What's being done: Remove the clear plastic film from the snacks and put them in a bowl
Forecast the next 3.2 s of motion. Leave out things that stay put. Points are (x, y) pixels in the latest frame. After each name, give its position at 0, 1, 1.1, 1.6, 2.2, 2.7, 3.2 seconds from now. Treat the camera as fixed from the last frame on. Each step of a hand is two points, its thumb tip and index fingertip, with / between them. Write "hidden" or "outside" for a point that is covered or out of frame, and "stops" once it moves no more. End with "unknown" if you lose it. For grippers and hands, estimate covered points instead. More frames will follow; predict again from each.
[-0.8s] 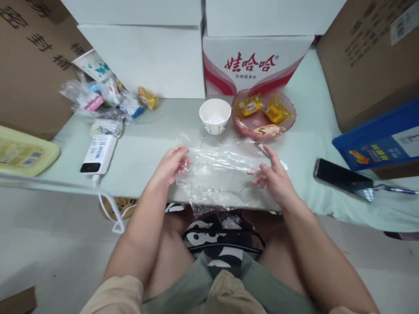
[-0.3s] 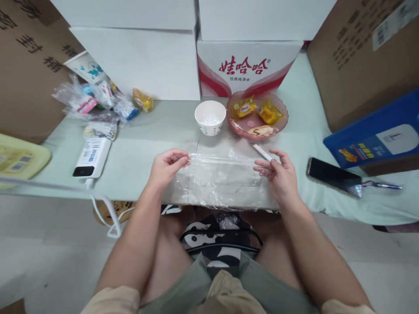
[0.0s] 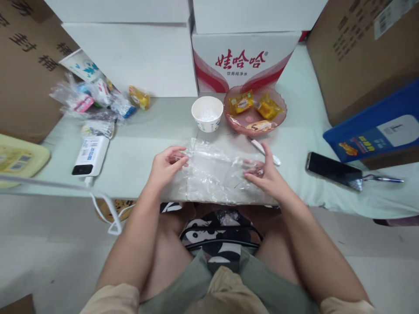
clear plastic film sheet: (216, 174) (213, 170) (213, 170) (211, 176) (200, 188) (214, 173) (211, 172)
left hand: (190, 159)/(186, 150) (175, 151)/(171, 154) (174, 147)/(170, 151) (185, 149)/(181, 148) (187, 149)/(192, 142) (204, 158)/(212, 158) (203, 155)/(202, 163)
right hand: (246, 173)/(260, 142) (260, 163)/(264, 165) (258, 163)/(264, 164) (251, 170)/(253, 163) (203, 184)/(206, 175) (218, 160)/(229, 163) (226, 154)/(230, 149)

